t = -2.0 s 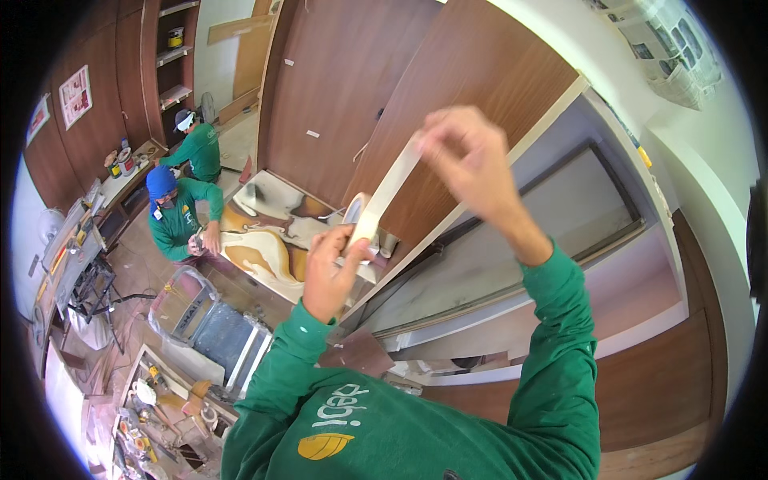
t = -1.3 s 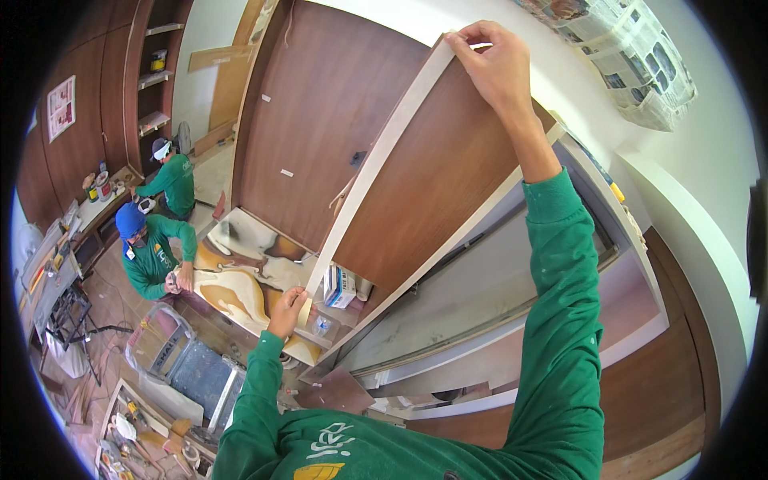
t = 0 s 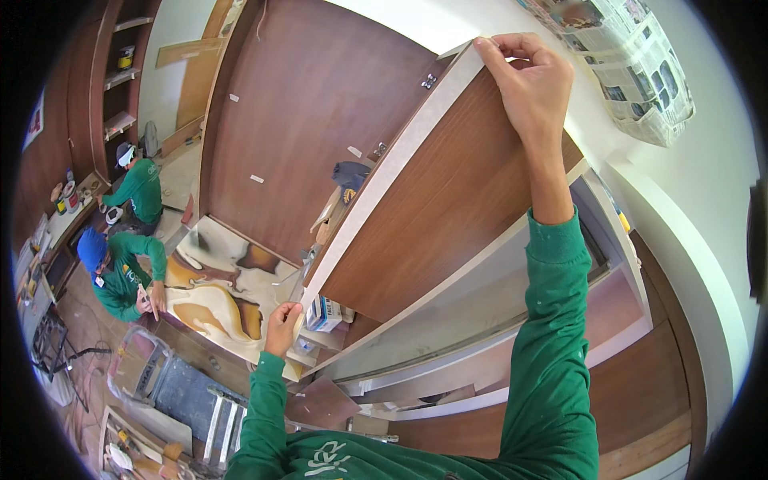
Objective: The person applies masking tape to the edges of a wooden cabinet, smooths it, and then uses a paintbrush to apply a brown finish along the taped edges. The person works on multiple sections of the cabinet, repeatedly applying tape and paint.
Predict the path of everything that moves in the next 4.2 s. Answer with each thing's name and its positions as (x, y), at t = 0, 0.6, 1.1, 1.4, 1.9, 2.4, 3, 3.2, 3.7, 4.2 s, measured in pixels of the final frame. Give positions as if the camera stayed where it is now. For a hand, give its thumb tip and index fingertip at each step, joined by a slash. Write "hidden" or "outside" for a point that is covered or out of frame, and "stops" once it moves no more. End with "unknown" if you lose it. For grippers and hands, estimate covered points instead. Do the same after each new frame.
roll of masking tape: (295, 322) (296, 323) (291, 328) (293, 320) (293, 330) (291, 336) (289, 333) (286, 334) (292, 328) (291, 320)
left hand: (299, 306)/(302, 309) (297, 306)/(300, 310) (295, 312)/(294, 313) (296, 311)/(296, 314) (294, 310)/(295, 317) (293, 318)/(293, 324) (291, 318)/(291, 325) (288, 319)/(288, 326) (295, 309)/(294, 315) (296, 299)/(295, 309)
right hand: (483, 42)/(491, 49) (481, 42)/(487, 47) (482, 42)/(498, 27) (457, 118)/(447, 96) (464, 135)/(448, 94) (461, 133)/(447, 97) (459, 80)/(479, 70) (469, 72)/(484, 73) (490, 49)/(498, 50) (486, 49)/(498, 48)

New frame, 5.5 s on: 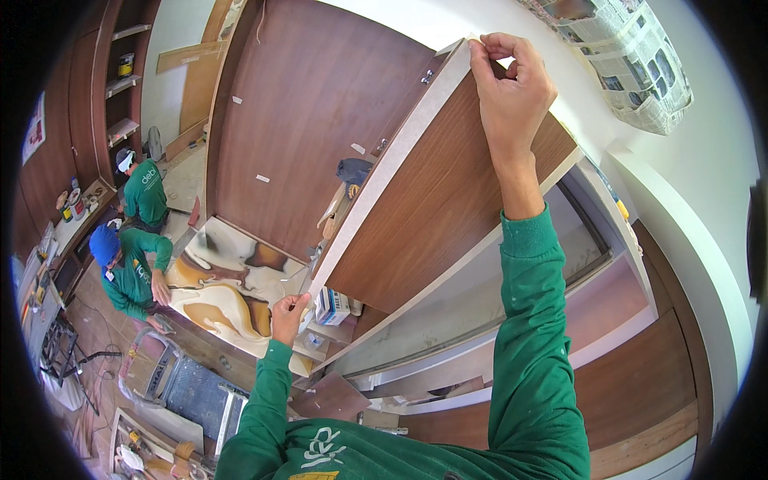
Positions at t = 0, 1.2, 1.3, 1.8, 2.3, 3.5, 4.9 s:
right hand: (477, 45)/(485, 44) (469, 64)/(460, 50) (469, 65)/(459, 50) (478, 49)/(485, 47) (481, 39)/(489, 34) (483, 39)/(487, 35) (446, 73)/(469, 40)

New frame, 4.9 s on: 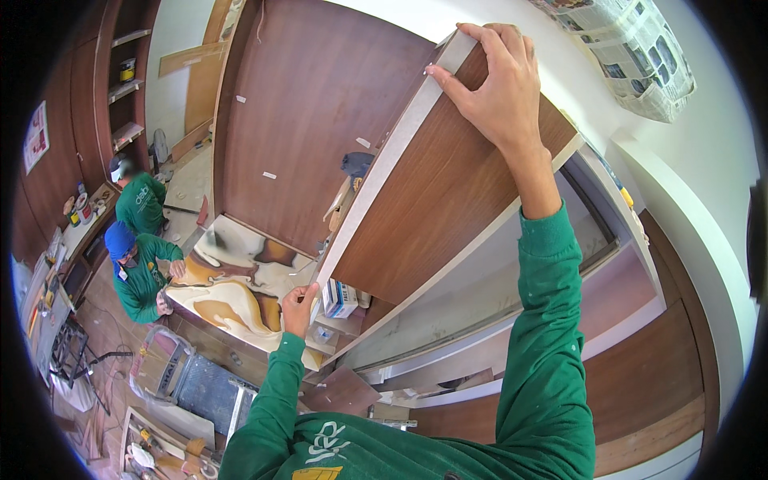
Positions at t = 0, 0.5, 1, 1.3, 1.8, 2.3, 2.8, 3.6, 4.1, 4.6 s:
roll of masking tape: (312, 307) (309, 309) (303, 325) (312, 313) (312, 307) (312, 304) (314, 307) (318, 298) stops
left hand: (316, 285)/(315, 291) (311, 288)/(311, 292) (301, 305)/(304, 311) (313, 292)/(313, 299) (314, 285)/(315, 295) (315, 283)/(314, 292) (316, 284)/(315, 296) (321, 282)/(319, 294) stops
right hand: (444, 65)/(465, 31) (468, 60)/(465, 31) (469, 55)/(462, 28) (458, 58)/(461, 27) (456, 59)/(461, 27) (441, 80)/(464, 27) (420, 116)/(430, 67) (405, 186)/(379, 166) (405, 197)/(382, 182) (405, 198)/(372, 190)

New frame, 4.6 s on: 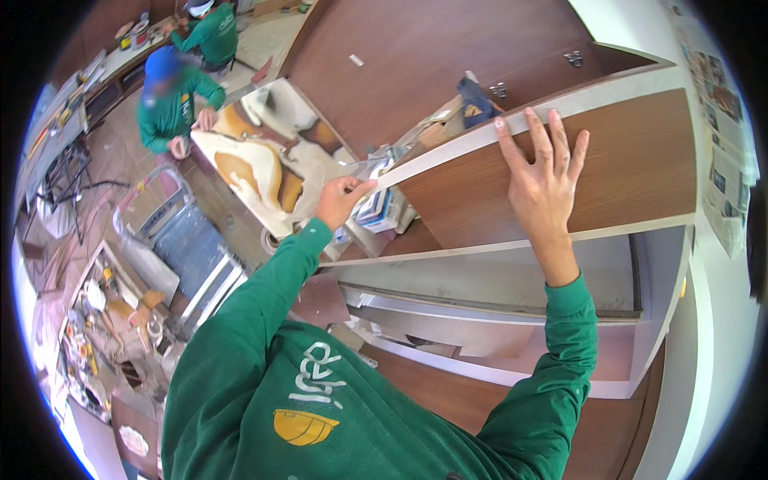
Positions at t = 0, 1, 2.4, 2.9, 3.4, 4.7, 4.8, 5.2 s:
roll of masking tape: (358, 198) (363, 196) (356, 209) (367, 191) (367, 187) stops
right hand: (522, 154)/(500, 126) (485, 170)/(463, 142) (479, 174)/(468, 145) (477, 174)/(466, 145) (477, 176)/(467, 145) (476, 175)/(466, 146) (476, 175)/(466, 146) (443, 192)/(436, 155)

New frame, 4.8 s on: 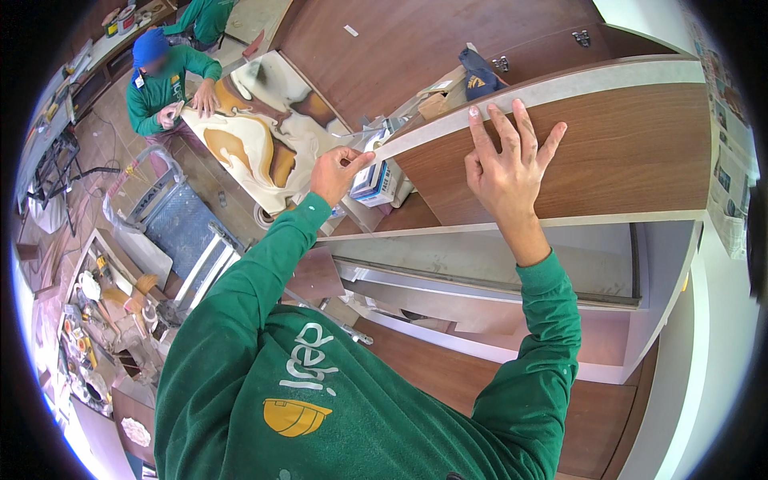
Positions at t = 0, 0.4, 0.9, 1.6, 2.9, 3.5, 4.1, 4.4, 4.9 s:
left hand: (370, 156)/(358, 163) (371, 156)/(359, 162) (367, 160)/(356, 169) (366, 165)/(348, 179) (370, 157)/(353, 169) stops
right hand: (480, 148)/(471, 117) (444, 164)/(437, 126) (432, 169)/(432, 130) (448, 162)/(439, 125) (445, 166)/(431, 128) (442, 168)/(422, 132) unknown

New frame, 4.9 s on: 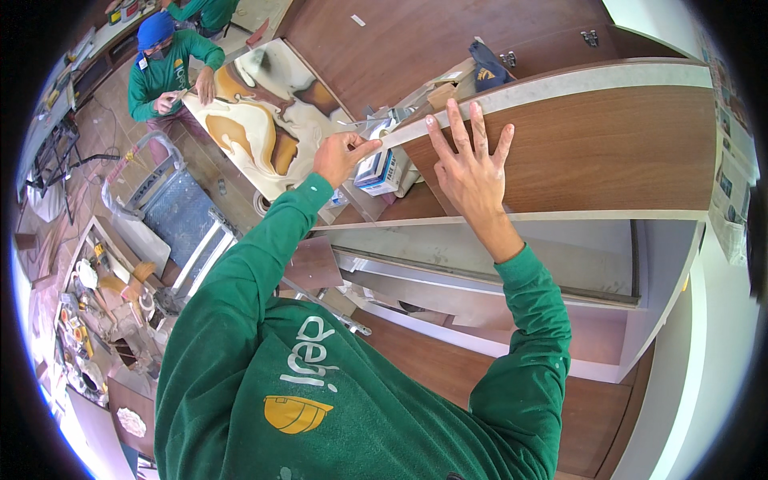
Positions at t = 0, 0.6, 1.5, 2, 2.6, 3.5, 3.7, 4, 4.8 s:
roll of masking tape: (371, 143) (354, 161) (340, 158) (343, 157) (363, 165) (363, 165) (363, 165) (363, 165) (376, 136)
flat metal scraper blade: hidden hidden (687, 245) (687, 245) (689, 199) (395, 243) (384, 239) (432, 192) (415, 135)
left hand: (378, 145)/(360, 155) (368, 144)/(350, 155) (353, 132)/(342, 139) (359, 142)/(347, 141) (654, 80)/(693, 73) (394, 219)/(402, 198) (387, 229)/(385, 224) (396, 154)/(390, 141) (402, 132)/(403, 139)
right hand: (445, 158)/(432, 121) (505, 110)/(546, 61) (723, 192)/(731, 177) (688, 230)/(691, 203) (694, 213)/(692, 198) (426, 256)/(418, 250) (412, 251)/(405, 245) (433, 206)/(435, 194) (426, 144)/(440, 144)

